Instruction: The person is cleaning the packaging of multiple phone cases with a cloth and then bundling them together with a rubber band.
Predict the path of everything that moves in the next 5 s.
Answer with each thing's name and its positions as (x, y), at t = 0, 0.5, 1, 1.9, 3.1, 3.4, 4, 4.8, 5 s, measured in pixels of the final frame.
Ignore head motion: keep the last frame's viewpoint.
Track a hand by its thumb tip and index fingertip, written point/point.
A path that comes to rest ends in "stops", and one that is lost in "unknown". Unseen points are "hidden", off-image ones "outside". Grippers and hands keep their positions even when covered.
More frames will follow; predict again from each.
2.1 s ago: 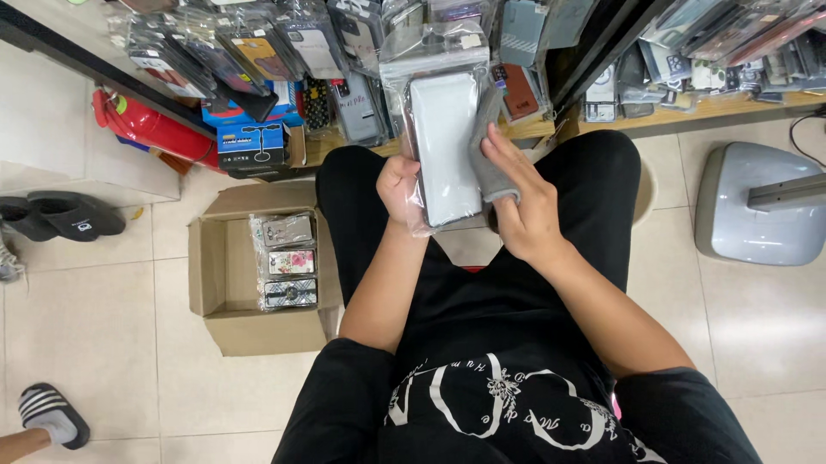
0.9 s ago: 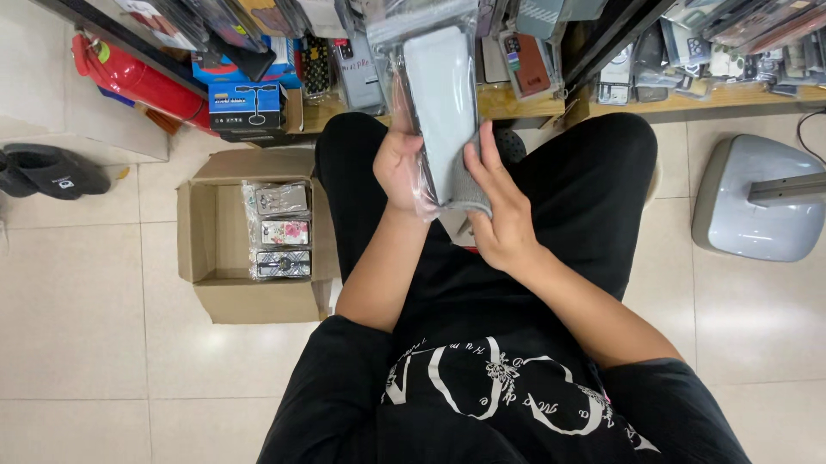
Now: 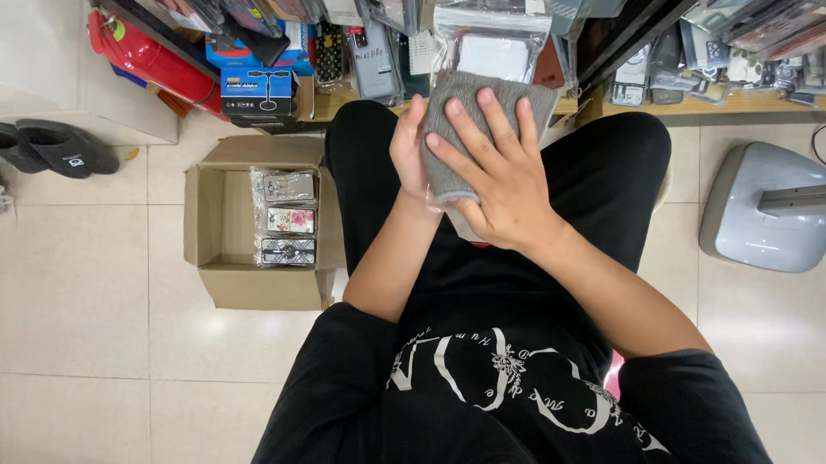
bagged black LV phone case with white inside: (488, 110) (464, 93) (461, 101) (514, 145) (527, 146) (518, 159) (524, 154) (482, 133) (487, 124)
gray cleaning cloth: (484, 135) (472, 179) (509, 187) (550, 98) (601, 89) (541, 109) (603, 95) (530, 157) (545, 153)
left hand: (419, 99)/(470, 87) (432, 93)/(442, 53) (424, 94)/(433, 56) (514, 169)/(515, 93) (527, 144)/(533, 56) (518, 163)/(528, 88) (507, 156)/(527, 49) (470, 115)/(453, 31) (460, 104)/(450, 53)
right hand: (446, 195)/(429, 137) (460, 237)/(432, 197) (518, 212)/(491, 193) (547, 134)/(547, 66) (598, 149)/(592, 67) (532, 182)/(499, 109) (583, 118)/(573, 127) (517, 158)/(524, 181) (532, 141)/(534, 163)

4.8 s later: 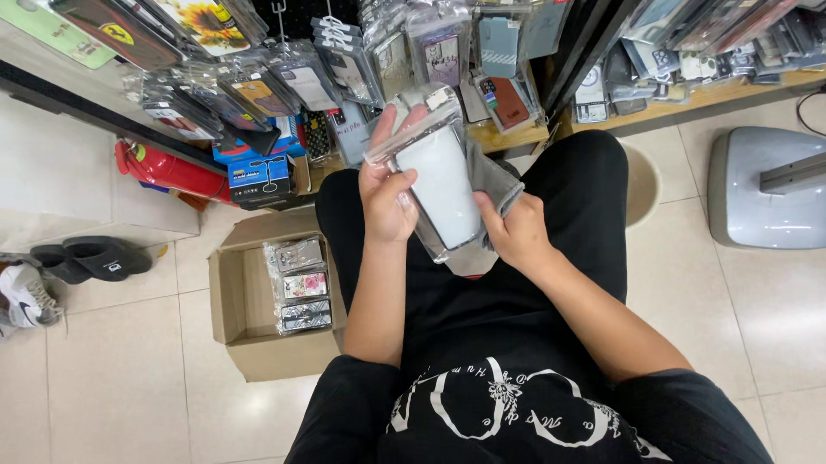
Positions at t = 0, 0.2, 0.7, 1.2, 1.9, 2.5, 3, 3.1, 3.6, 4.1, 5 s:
bagged black LV phone case with white inside: (439, 184) (444, 175) (441, 159) (443, 162) (418, 147) (434, 157) (432, 148) (432, 149) (413, 154) (443, 157) (421, 158)
gray cleaning cloth: (490, 196) (499, 190) (511, 177) (454, 137) (449, 239) (426, 150) (427, 214) (431, 211) (469, 213) (460, 160) (448, 219)
left hand: (420, 173)/(391, 111) (417, 163)/(401, 124) (421, 175)/(403, 126) (418, 190)/(420, 141) (406, 174)/(381, 119) (394, 174)/(418, 139) (402, 177)/(394, 119) (407, 176)/(399, 119) (384, 166)/(376, 129) (437, 195)/(408, 137) (416, 166)/(392, 125)
right hand: (479, 199)/(491, 217) (484, 182)/(493, 201) (520, 160)/(506, 159) (432, 193)/(420, 133) (459, 248)/(448, 212) (412, 214)/(393, 158) (440, 278)/(406, 245) (445, 278)/(413, 244) (498, 226)/(478, 203) (464, 177)/(465, 126) (445, 259)/(431, 223)

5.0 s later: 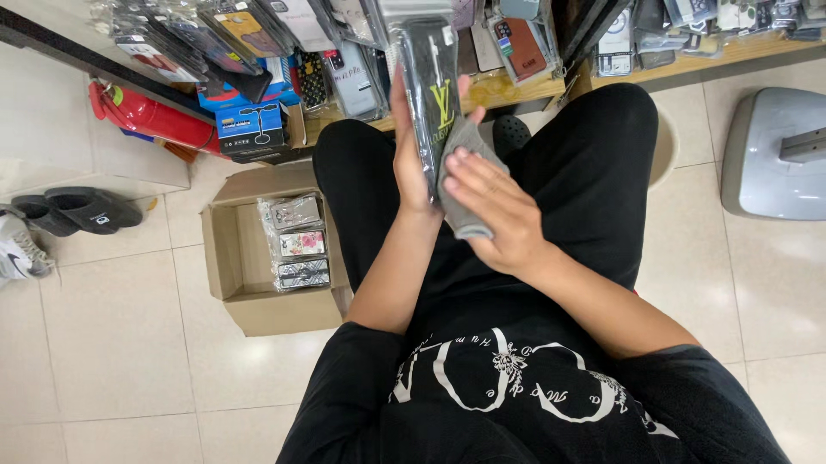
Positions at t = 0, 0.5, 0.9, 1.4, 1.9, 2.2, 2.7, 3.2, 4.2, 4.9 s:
bagged black LV phone case with white inside: (435, 106) (470, 103) (488, 106) (345, 95) (295, 82) (268, 94) (353, 82) (350, 78) (312, 122) (391, 218)
gray cleaning cloth: (471, 178) (485, 148) (489, 114) (442, 196) (495, 67) (477, 70) (477, 45) stops
stack of bagged phone cases: (356, 88) (356, 88) (356, 88) (356, 88) (356, 88) (356, 88) (358, 85) (359, 82) (333, 111) (365, 170)
left hand: (430, 115)/(403, 65) (396, 126)/(451, 80) (386, 139)/(406, 106) (315, 115)/(338, 38) (269, 98)/(292, 61) (255, 102)/(256, 94) (344, 77)/(333, 81) (340, 72)/(336, 86) (315, 138)/(329, 137) (396, 246)/(349, 198)
right hand: (461, 221)/(445, 181) (447, 226)/(425, 152) (435, 195)/(425, 113) (455, 211)/(432, 188) (490, 81)/(493, 101) (496, 58)/(493, 68) (431, 106)/(429, 112) (349, 81)/(375, 77) (352, 99)/(365, 103) (402, 228)/(394, 118)

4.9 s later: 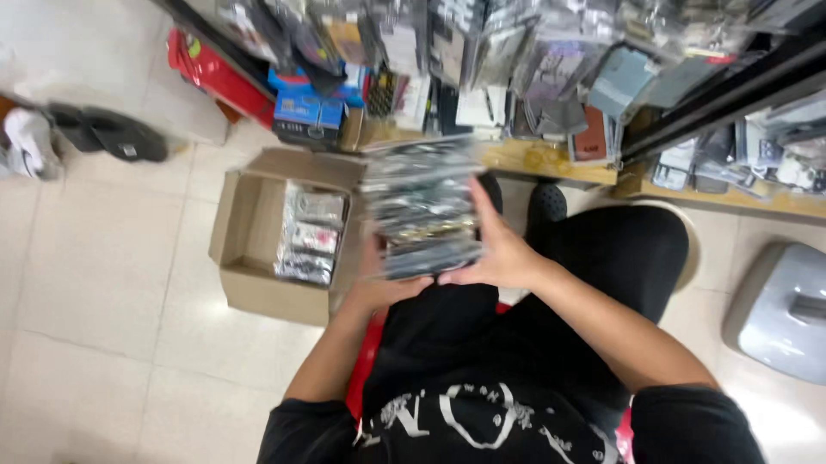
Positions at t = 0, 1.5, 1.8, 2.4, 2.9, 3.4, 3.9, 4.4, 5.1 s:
bagged black LV phone case with white inside: (430, 264) (455, 259) (450, 276) (426, 277) (416, 274) (402, 270) (398, 269) (412, 270) (419, 271)
stack of bagged phone cases: (422, 209) (469, 212) (485, 256) (484, 267) (487, 265) (476, 264) (476, 261) (487, 261) (490, 255)
left hand: (423, 289)/(393, 225) (455, 272)/(428, 194) (422, 232)/(480, 216) (416, 230)/(465, 217) (393, 230)/(434, 218) (389, 228)/(431, 219) (388, 232)/(430, 223) (386, 232)/(430, 225) (385, 238)/(430, 233)
right hand: (441, 284)/(470, 171) (463, 287)/(518, 201) (506, 312)/(552, 239) (528, 300)/(552, 262) (542, 294)/(593, 247) (528, 290)/(550, 261) (551, 284)/(527, 278) (524, 306)/(547, 260) (540, 282)/(560, 249)

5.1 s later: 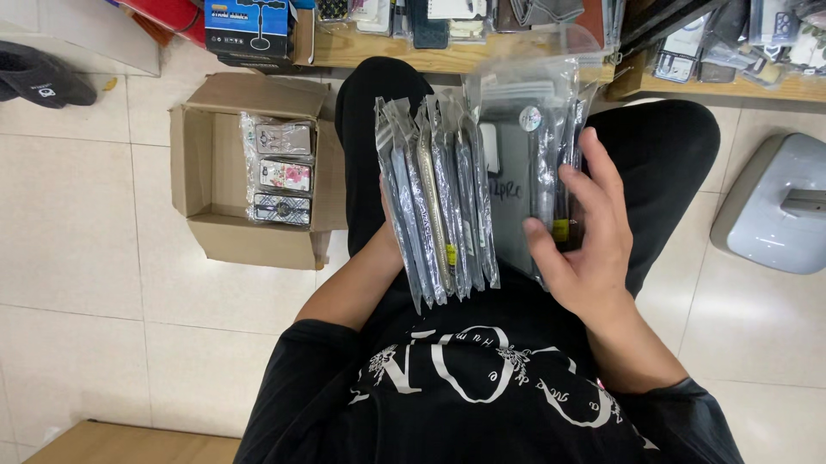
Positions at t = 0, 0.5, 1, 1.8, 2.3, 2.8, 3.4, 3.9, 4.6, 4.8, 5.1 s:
bagged black LV phone case with white inside: (401, 219) (407, 217) (409, 218) (412, 218) (413, 218) (416, 215) (424, 217) (428, 219) (444, 234) (413, 252) (396, 306)
stack of bagged phone cases: (478, 193) (478, 193) (483, 195) (482, 193) (485, 193) (488, 189) (484, 190) (481, 188) (466, 163) (418, 176) (390, 241)
left hand: (363, 188)/(410, 177) (365, 189)/(413, 181) (395, 170)/(453, 164) (395, 178)/(454, 172) (391, 181)/(450, 199) (393, 181)/(440, 212) (402, 180)/(463, 178) (408, 178)/(461, 171) (425, 215)/(441, 165) (433, 256)/(349, 160) (426, 266)/(357, 143)
right hand: (534, 216)/(556, 175) (537, 216)/(495, 206) (486, 243)/(521, 199) (519, 228)/(478, 220) (492, 240)/(494, 215) (497, 233)/(477, 217) (460, 246)/(470, 221) (471, 245)/(450, 237) (466, 269)/(579, 125) (431, 285)/(536, 126) (415, 289)/(446, 191)

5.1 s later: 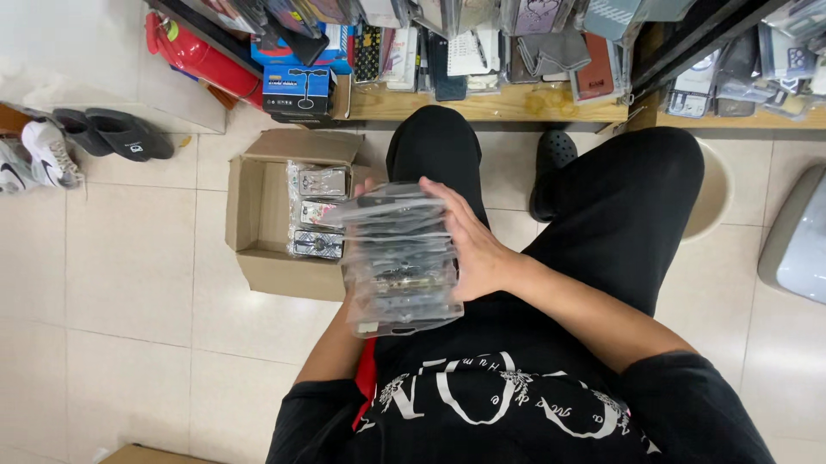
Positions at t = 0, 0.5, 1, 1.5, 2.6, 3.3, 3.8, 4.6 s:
bagged black LV phone case with white inside: (405, 316) (420, 270) (401, 272) (394, 310) (407, 266) (409, 262) (419, 250) (448, 396)
stack of bagged phone cases: (400, 258) (410, 217) (402, 216) (394, 244) (404, 206) (406, 203) (418, 215) (450, 333)
yellow rubber band: hidden hidden hidden hidden (565, 80) (549, 81) (466, 205) hidden
left hand: (434, 282)/(374, 177) (423, 274)/(402, 216) (392, 246)/(394, 234) (381, 264)/(376, 255) (390, 236)/(397, 217) (395, 232)/(400, 215) (409, 231)/(392, 205) (416, 408)/(403, 297)
right hand: (424, 303)/(444, 212) (405, 266)/(447, 175) (563, 80)/(568, 90) (543, 114)/(541, 119) (560, 73)/(567, 67) (551, 63)/(552, 56) (470, 192)/(459, 182) (485, 352)/(474, 264)

